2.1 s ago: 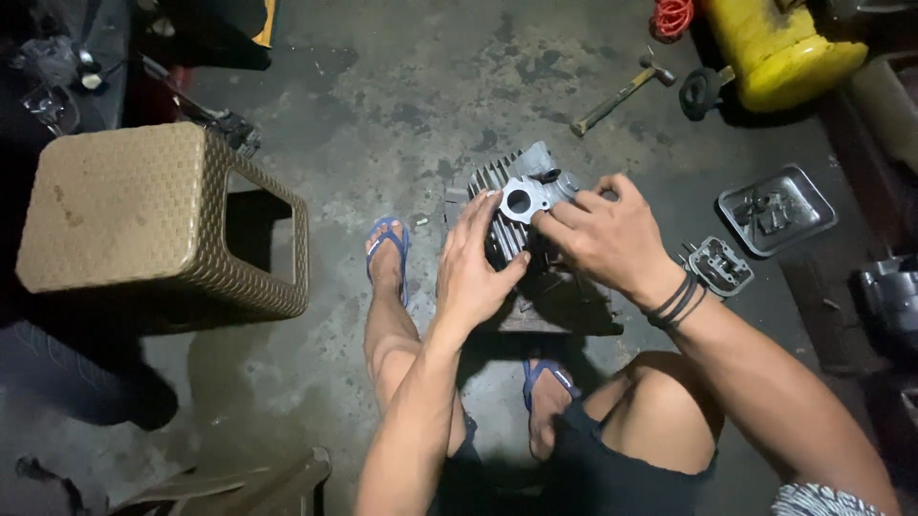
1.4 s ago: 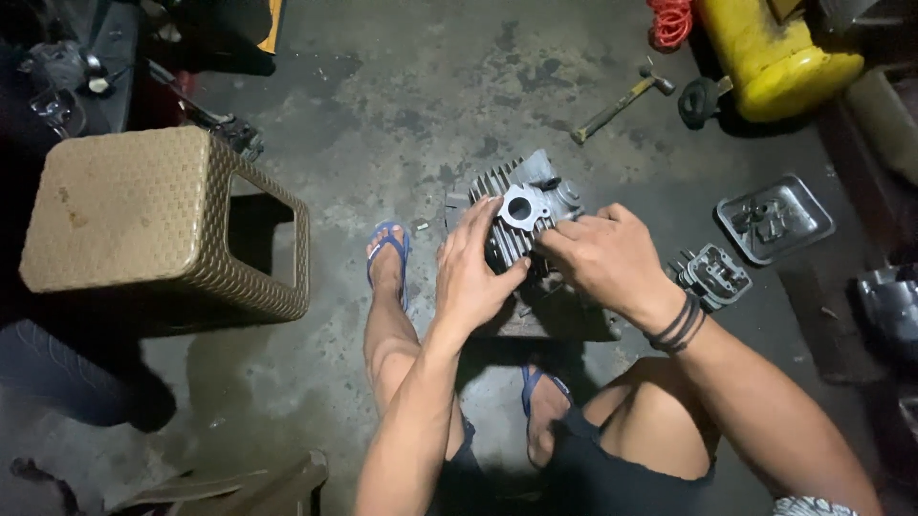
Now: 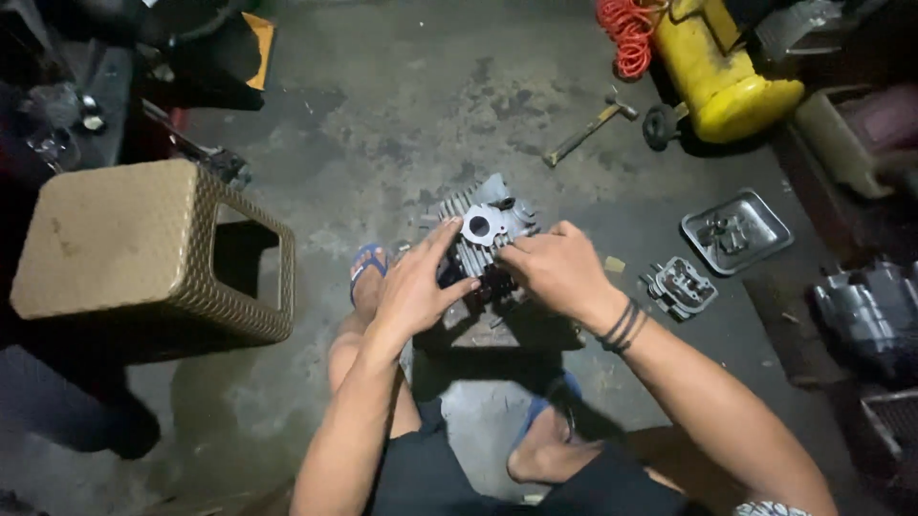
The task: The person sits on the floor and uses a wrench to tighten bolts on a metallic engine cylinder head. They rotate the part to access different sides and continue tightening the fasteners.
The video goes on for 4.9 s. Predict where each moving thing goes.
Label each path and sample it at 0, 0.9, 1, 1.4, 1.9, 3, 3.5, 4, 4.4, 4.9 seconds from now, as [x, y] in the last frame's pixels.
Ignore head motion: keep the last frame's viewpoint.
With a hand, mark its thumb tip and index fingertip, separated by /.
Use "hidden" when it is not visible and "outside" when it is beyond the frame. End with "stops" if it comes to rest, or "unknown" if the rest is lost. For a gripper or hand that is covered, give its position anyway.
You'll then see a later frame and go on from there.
finned metal cylinder head: [485, 238] [506, 235] [506, 235] [507, 238] [506, 236] stops
small thin metal hand tool: hidden hidden hidden hidden hidden [546, 242] [532, 239] [518, 243] [526, 234] [526, 238]
left hand: [475, 287]/[459, 221] [485, 307]/[454, 233] [507, 297]/[477, 206] [513, 284]/[492, 200] [513, 280]/[495, 199] stops
right hand: [509, 261]/[512, 260] [527, 255]/[529, 254] [527, 255]/[527, 250] [527, 257]/[529, 254] [526, 250]/[534, 247] [560, 252]/[556, 244] [543, 251]/[542, 242] [531, 248]/[536, 241] [539, 238]/[536, 230] [532, 242]/[537, 238]

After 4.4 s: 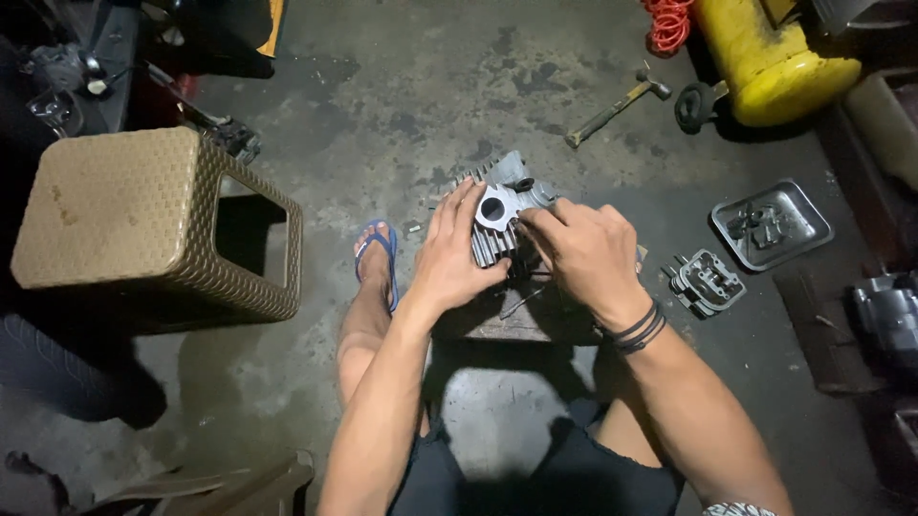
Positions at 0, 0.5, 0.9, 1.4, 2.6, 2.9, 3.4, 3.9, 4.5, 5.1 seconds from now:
right hand: [529, 225]/[526, 217] [522, 230]/[528, 225] [529, 223]/[533, 217] [521, 228]/[529, 222] [527, 222]/[532, 215] [522, 217]/[527, 216] [524, 228]/[525, 221] [530, 240]/[531, 236] stops

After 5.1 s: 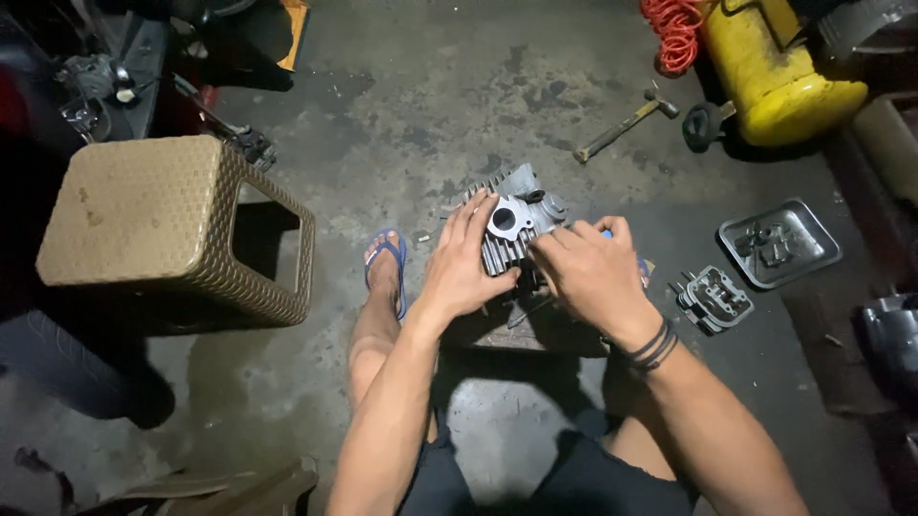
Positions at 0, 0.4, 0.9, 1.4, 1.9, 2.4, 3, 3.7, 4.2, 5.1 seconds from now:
right hand: [536, 250]/[540, 248] [554, 242]/[558, 237] [546, 227]/[552, 227] [550, 230]/[551, 223] [543, 236]/[540, 232] [547, 255]/[546, 247] [544, 245]/[540, 237] [546, 243]/[546, 238] [551, 238]/[549, 236] [557, 241]/[555, 236]

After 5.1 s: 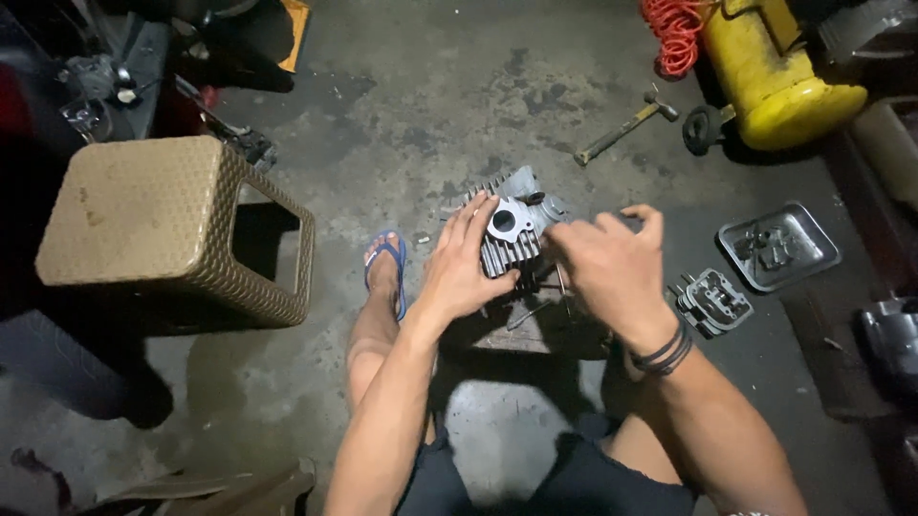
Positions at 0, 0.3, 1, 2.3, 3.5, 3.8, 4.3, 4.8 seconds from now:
small thin metal hand tool: [545, 238] [540, 245] hidden [539, 249] hidden hidden [517, 262] [518, 256]
left hand: [516, 277]/[497, 195] [517, 277]/[497, 195] [516, 278]/[497, 196] [516, 278]/[496, 197] [517, 276]/[480, 189] stops
right hand: [556, 242]/[554, 236] [551, 248]/[549, 242] [549, 233]/[549, 225] [547, 253]/[548, 246] [521, 253]/[528, 248] [531, 274]/[535, 271] [523, 263]/[526, 257] [525, 267]/[522, 256]

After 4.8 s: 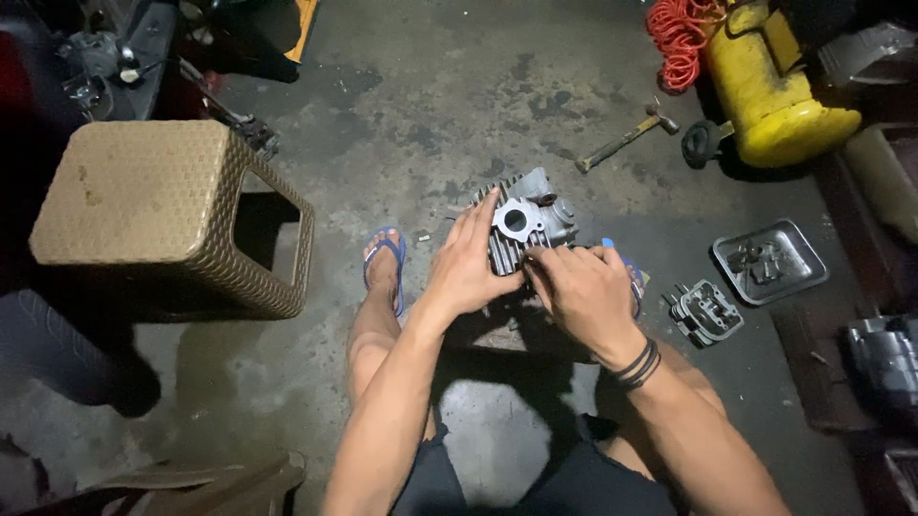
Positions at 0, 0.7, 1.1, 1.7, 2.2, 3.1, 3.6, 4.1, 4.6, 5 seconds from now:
right hand: [533, 266]/[531, 256] [530, 247]/[532, 244] [532, 252]/[535, 247] [533, 254]/[538, 246] [531, 249]/[537, 247] [530, 243]/[537, 244] [532, 246]/[541, 251] [532, 258]/[538, 261] [525, 245]/[532, 243] [534, 254]/[537, 251]

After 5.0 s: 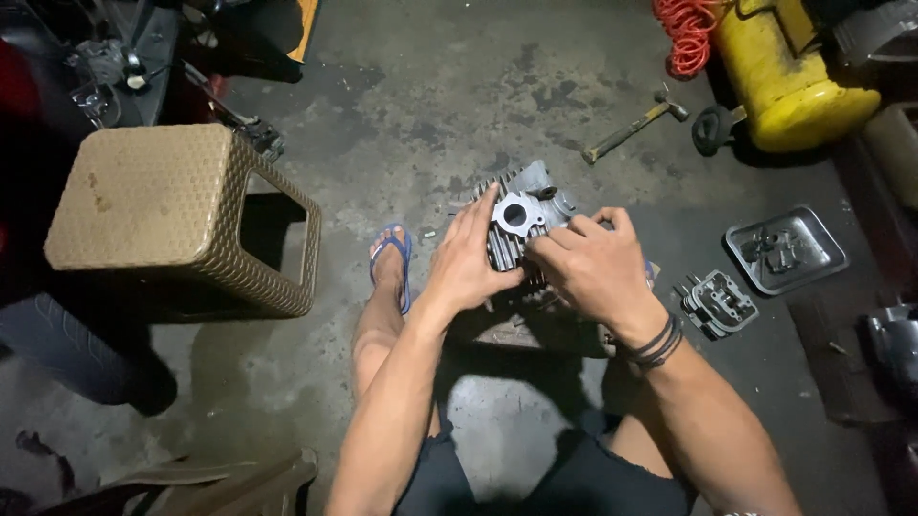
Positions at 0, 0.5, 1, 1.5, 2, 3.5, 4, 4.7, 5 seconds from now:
small thin metal hand tool: hidden hidden [622, 198] [603, 205] [575, 224] [570, 241] [571, 220] stops
left hand: [521, 274]/[493, 182] [516, 274]/[493, 181] [520, 263]/[481, 173] [521, 247]/[484, 159] [520, 237]/[483, 149] [520, 252]/[489, 161] [519, 252]/[487, 161] [519, 257]/[485, 168] [517, 257]/[477, 169]
right hand: [536, 249]/[540, 247] [537, 260]/[532, 252] [635, 202]/[621, 196] [617, 211]/[602, 198] [581, 224]/[584, 226] [540, 241]/[548, 248] [537, 225]/[543, 227] stops

